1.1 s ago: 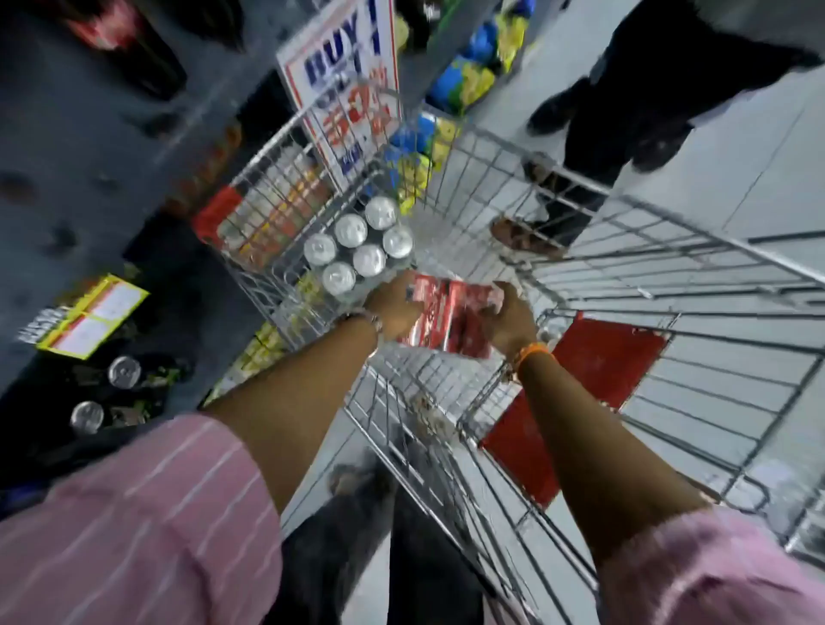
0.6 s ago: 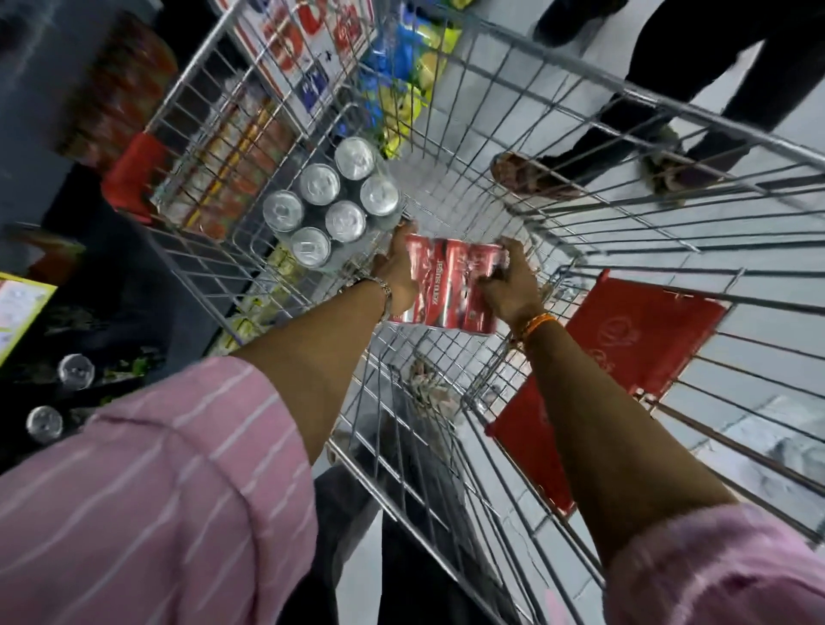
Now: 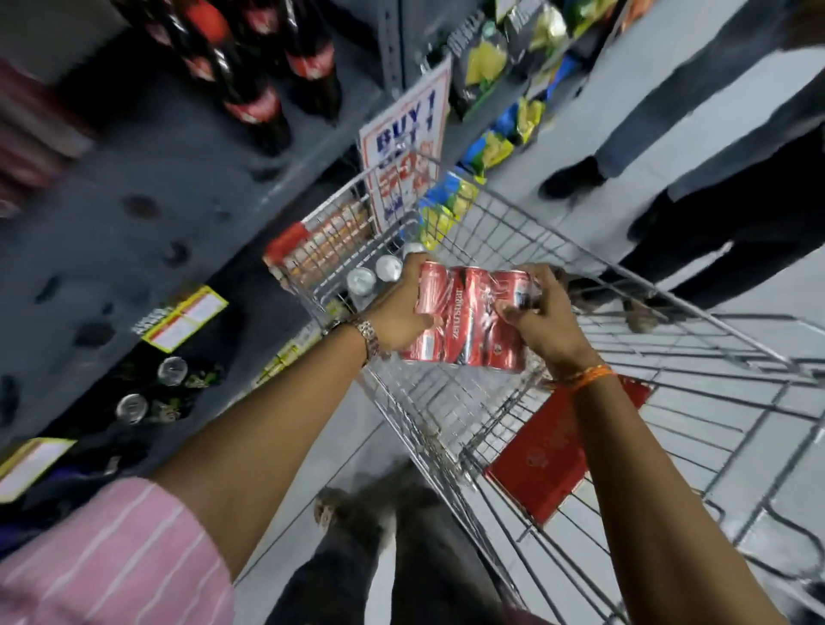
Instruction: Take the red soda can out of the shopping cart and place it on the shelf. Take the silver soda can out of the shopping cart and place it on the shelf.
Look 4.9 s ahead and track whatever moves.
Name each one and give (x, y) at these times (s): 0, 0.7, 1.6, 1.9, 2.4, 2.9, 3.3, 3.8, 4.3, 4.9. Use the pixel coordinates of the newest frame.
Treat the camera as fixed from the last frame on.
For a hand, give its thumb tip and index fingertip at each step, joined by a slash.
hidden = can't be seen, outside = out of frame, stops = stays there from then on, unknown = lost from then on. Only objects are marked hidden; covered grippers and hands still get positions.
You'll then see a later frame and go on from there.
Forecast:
six-pack of red soda cans: (469, 317) (125, 208) (82, 211) (90, 216) stops
six-pack of green cans with silver tops: (383, 274) (383, 274) (383, 274) (383, 274) (383, 274) (401, 281) (402, 281) (412, 289) (322, 248) outside
left hand: (435, 319)/(432, 257) outside (20, 286)/outside (8, 297)/outside (381, 284)/(339, 245) (394, 308)/(367, 270) (390, 310)/(367, 269) (402, 323)/(380, 270) (314, 312)/(277, 225) outside
right hand: (499, 308)/(511, 278) (76, 198)/(49, 119) (78, 234)/(47, 170) (181, 187)/(155, 111) (441, 274)/(449, 242) (430, 306)/(434, 276) (428, 305)/(432, 269) (444, 308)/(454, 267) (368, 269)/(380, 200) outside

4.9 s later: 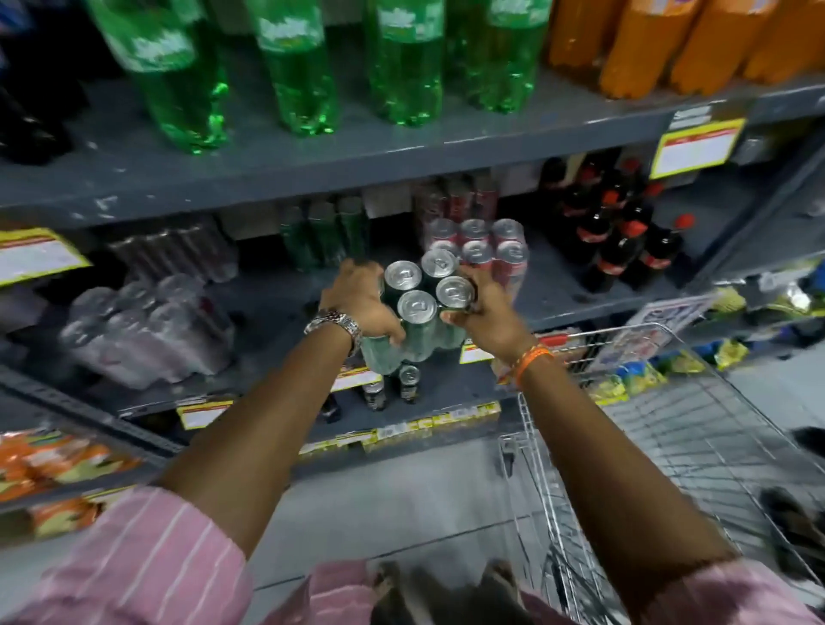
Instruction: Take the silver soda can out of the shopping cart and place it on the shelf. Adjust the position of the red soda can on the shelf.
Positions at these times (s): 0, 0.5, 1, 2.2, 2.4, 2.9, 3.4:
six-pack of red soda cans: (480, 251) (480, 251) (480, 251) (480, 251) (480, 251) (471, 265) (479, 273)
six-pack of green cans with silver tops: (412, 307) (329, 296) stops
left hand: (403, 347)/(381, 285) (320, 327)/(303, 272) (312, 293)/(278, 292) (288, 311)/(276, 309) (378, 263)/(370, 247) (449, 268)/(445, 277) (464, 283)/(454, 288)
right hand: (448, 320)/(454, 278) (364, 300)/(368, 263) (356, 273)/(369, 277) (422, 277)/(419, 272) (511, 255)/(522, 251) (517, 258)/(520, 255) (531, 260)/(530, 259)

